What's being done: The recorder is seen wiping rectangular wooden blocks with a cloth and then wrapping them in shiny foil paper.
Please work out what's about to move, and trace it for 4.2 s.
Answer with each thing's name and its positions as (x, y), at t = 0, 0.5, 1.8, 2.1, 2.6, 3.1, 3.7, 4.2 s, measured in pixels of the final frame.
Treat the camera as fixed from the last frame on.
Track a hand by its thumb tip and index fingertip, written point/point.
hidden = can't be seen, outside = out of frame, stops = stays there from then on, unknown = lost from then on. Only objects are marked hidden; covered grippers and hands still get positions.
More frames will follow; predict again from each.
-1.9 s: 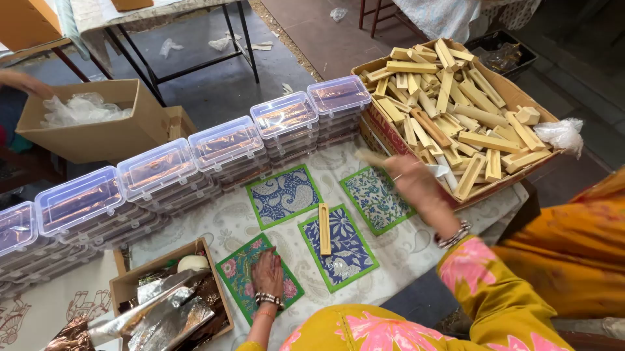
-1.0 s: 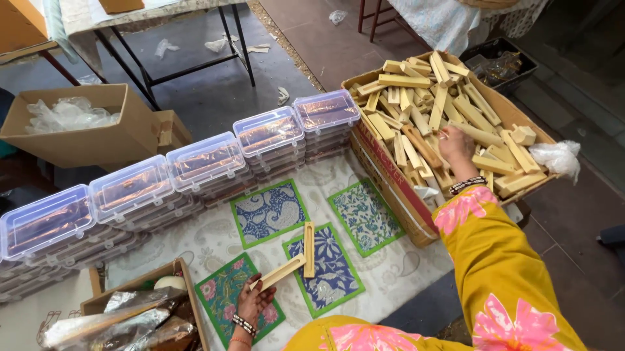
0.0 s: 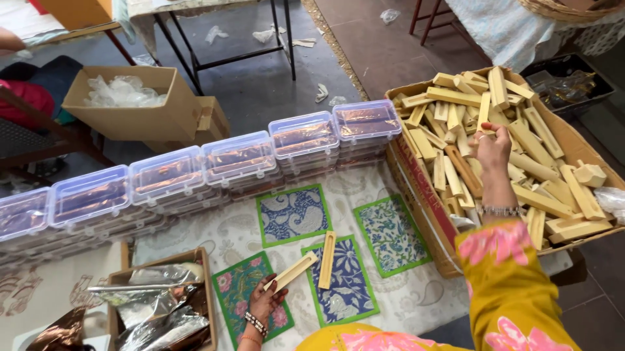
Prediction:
grooved yellow wooden block: (326, 259) (326, 259) (319, 253) (267, 278) (249, 296) (251, 294) (253, 291) (280, 285)
pale grooved wooden block: (290, 273) (285, 230) (283, 253) (284, 242) (281, 260) (357, 185) hidden hidden
yellow wooden block with holes: (483, 115) (340, 196) (269, 268) (265, 260) (251, 297) (251, 297) (253, 295) (277, 276)
white wiping cloth: (462, 223) (462, 223) (462, 223) (462, 223) (462, 223) (462, 223) (444, 188) (337, 222)
left hand: (275, 280)/(275, 274) (272, 246)/(274, 237) (271, 259)/(271, 260) (272, 256)/(281, 253) (260, 283)/(259, 282) (261, 285)/(259, 281) (261, 282)/(257, 281) (293, 282)/(281, 270)
right hand: (475, 134)/(479, 124) (353, 219)/(350, 199) (330, 257)/(322, 244) (283, 280)/(279, 264) (287, 268)/(271, 262) (362, 180)/(358, 181) (443, 175)/(446, 173) (391, 183)/(388, 178)

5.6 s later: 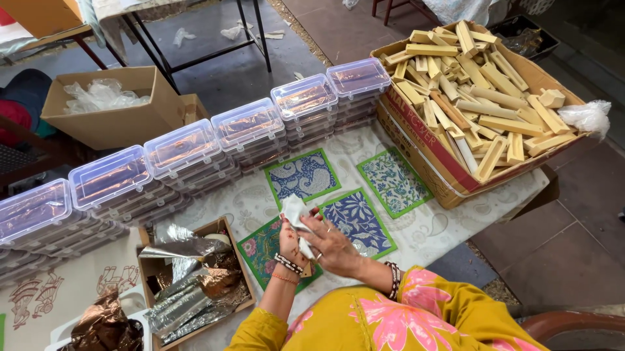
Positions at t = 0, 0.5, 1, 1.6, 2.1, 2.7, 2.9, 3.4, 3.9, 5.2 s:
yellow wooden block with holes: hidden (301, 191) (296, 185) (300, 189) (303, 192) (306, 211) (306, 204) (306, 189) (310, 203) (278, 215)
white wiping cloth: (298, 218) (291, 204) (314, 151) (298, 177) (319, 147) (301, 171) (304, 171) (304, 204) (333, 170) (338, 196)
left hand: (280, 213)/(305, 204) (286, 197)/(305, 193) (295, 183)/(302, 182) (299, 188)/(310, 183) (318, 205)/(309, 189) (311, 197)/(309, 189) (300, 202)/(313, 210) (288, 202)/(305, 199) (310, 209)/(309, 196) (286, 224)/(282, 222)
right hand: (313, 246)/(300, 232) (312, 225)/(300, 210) (330, 165)/(324, 157) (313, 210)/(303, 188) (333, 161)/(332, 143) (321, 188)/(314, 171) (316, 202)/(307, 188) (313, 234)/(302, 225) (348, 184)/(344, 161) (351, 197)/(346, 189)

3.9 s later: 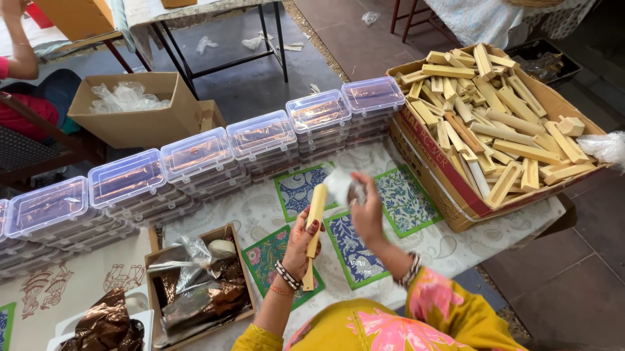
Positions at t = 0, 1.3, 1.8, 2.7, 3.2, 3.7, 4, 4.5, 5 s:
grooved yellow wooden block: (309, 271) (309, 271) (308, 253) (320, 243) (319, 241) (324, 247) (318, 236) (328, 243) (321, 256)
yellow wooden block with holes: (315, 216) (283, 224) (276, 250) stops
white wiping cloth: (341, 186) (344, 211) (342, 233) (327, 214) (333, 205) (325, 208) (339, 204) (334, 202) (321, 221)
left hand: (316, 222)/(315, 208) (290, 234)/(286, 232) (316, 261)/(303, 246) (315, 232)/(324, 239) (315, 237)/(322, 242) (309, 231)/(325, 237) (314, 237)/(321, 239) (314, 232)/(328, 250) (315, 240)/(324, 236)
right hand: (354, 200)/(352, 176) (357, 212)/(353, 204) (354, 231)/(350, 223) (345, 217)/(338, 206) (349, 213)/(340, 201) (333, 221)/(326, 208) (354, 213)/(346, 198) (342, 214)/(336, 201) (331, 237)/(323, 225)

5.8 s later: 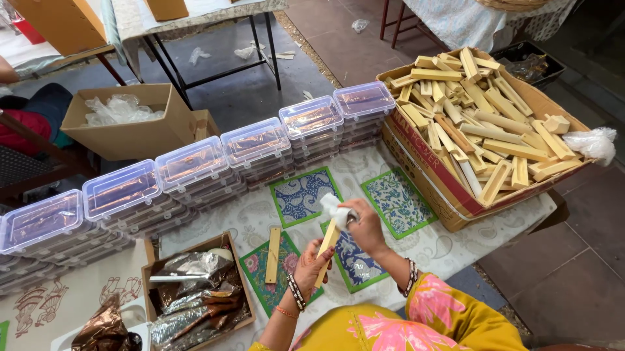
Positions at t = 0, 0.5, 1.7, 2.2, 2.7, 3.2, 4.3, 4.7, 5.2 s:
grooved yellow wooden block: (327, 251) (316, 233) (319, 252) (308, 234) (316, 248) (318, 251) (311, 230) (304, 234) (308, 250)
white wiping cloth: (336, 211) (315, 247) (313, 241) (306, 259) (328, 210) (330, 218) (315, 253) (324, 217) (345, 229)
left hand: (328, 246)/(332, 251) (306, 240)/(316, 235) (308, 248)/(317, 245) (301, 244)/(313, 240) (306, 240)/(318, 246) (314, 245)/(322, 251) (304, 241)/(312, 238) (295, 230)/(309, 232) (306, 248)/(313, 252)
right hand: (351, 219)/(340, 206) (324, 257)/(315, 248) (328, 252)/(316, 241) (325, 262)/(317, 250) (341, 218)/(334, 205) (336, 226)/(330, 214) (317, 260)/(314, 250) (331, 225)/(327, 210) (347, 236)/(345, 225)

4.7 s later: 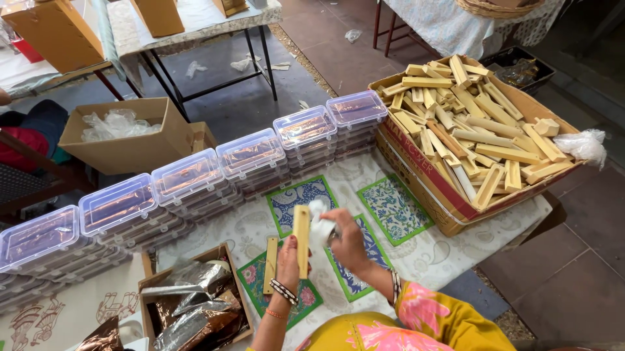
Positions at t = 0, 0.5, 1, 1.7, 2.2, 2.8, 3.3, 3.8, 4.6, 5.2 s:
grooved yellow wooden block: (302, 241) (306, 258) (293, 272) (290, 275) (290, 275) (318, 275) (329, 258) (325, 225) (314, 222) (332, 260)
yellow wooden block with holes: (270, 265) (270, 265) (270, 265) (270, 265) (270, 265) (270, 265) (275, 254) (296, 238) (306, 224) (332, 255)
white wiping cloth: (320, 223) (342, 235) (370, 237) (463, 180) (464, 177) (467, 184) stops
left hand: (292, 237)/(306, 239) (304, 256)/(311, 259) (292, 269)/(295, 280) (292, 279)/(293, 289) (291, 281)/(292, 288) (323, 282)/(320, 272) (284, 270)/(270, 250) (298, 243)/(297, 232) (313, 231)/(307, 218) (314, 260)/(306, 246)
right hand: (327, 231)/(323, 217) (345, 242)/(342, 232) (383, 242)/(375, 232) (451, 186)/(463, 188) (445, 192)/(463, 181) (331, 273)/(327, 265) (350, 264)/(348, 259) (335, 233)/(329, 233) (323, 239)/(325, 225) (357, 264)/(345, 249)

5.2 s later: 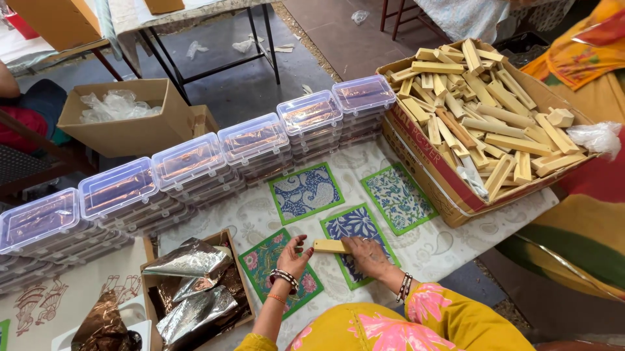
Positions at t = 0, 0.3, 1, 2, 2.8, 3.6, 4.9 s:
grooved yellow wooden block: (331, 250) (325, 259) (328, 260) (327, 270) (328, 270) (327, 268) (326, 265)
yellow wooden block with holes: (331, 245) (324, 255) (328, 255) (326, 265) (327, 265) (326, 263) (325, 260)
shiny foil sheet: (186, 261) (186, 261) (186, 261) (185, 266) (203, 249) (197, 259) (254, 240)
left hand: (312, 250)/(304, 235) (317, 250)/(309, 235) (327, 267)/(323, 250) (216, 252)/(185, 246) (204, 249)/(202, 251) (201, 260)/(197, 267) (283, 234)/(283, 234)
right hand: (356, 254)/(344, 239) (347, 259)/(332, 247) (343, 264)/(334, 248) stops

